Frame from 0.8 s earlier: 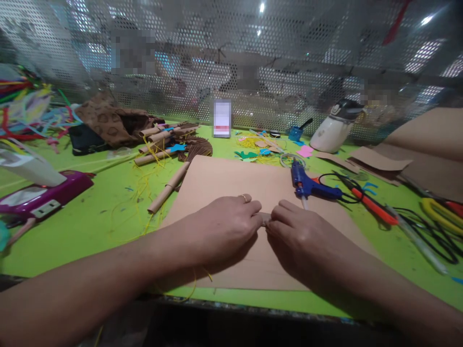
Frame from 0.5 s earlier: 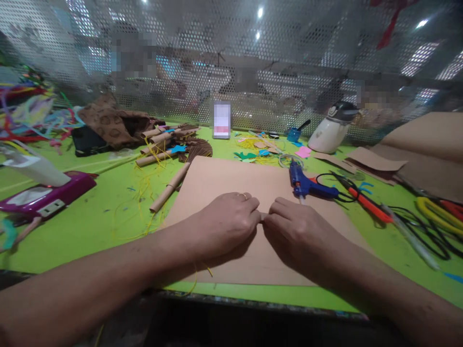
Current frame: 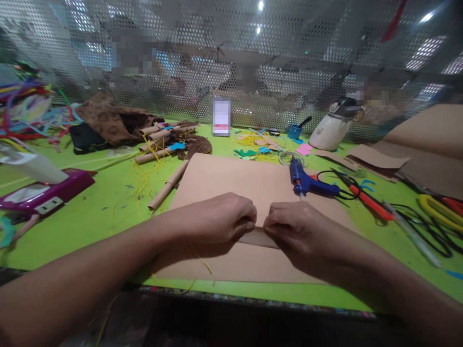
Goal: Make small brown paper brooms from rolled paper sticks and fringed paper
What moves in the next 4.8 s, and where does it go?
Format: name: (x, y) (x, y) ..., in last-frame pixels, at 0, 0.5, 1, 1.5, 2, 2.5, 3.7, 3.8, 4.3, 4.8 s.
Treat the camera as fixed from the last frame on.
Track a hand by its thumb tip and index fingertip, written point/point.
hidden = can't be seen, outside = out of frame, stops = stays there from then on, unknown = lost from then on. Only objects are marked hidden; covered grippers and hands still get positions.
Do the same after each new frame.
brown paper piece rolled into a stick: (259, 234) (257, 232) (258, 230) (257, 230) (259, 226) (260, 225) (263, 220) stops
left hand: (250, 223)/(245, 236) (249, 222)/(248, 231) (244, 222)/(240, 229) (239, 221)/(234, 229) (259, 210)/(240, 229) (259, 222)/(251, 233) (251, 215)/(243, 225) (250, 219)/(243, 225) (249, 221)/(245, 229) (240, 217)/(241, 224)
right hand: (274, 231)/(274, 242) (271, 231)/(274, 242) (280, 230)/(287, 242) (285, 234)/(288, 244) (281, 232)/(285, 245) (278, 226)/(284, 239) (276, 224)/(283, 238) (273, 224)/(280, 238) (280, 222)/(283, 231) (281, 221)/(281, 229)

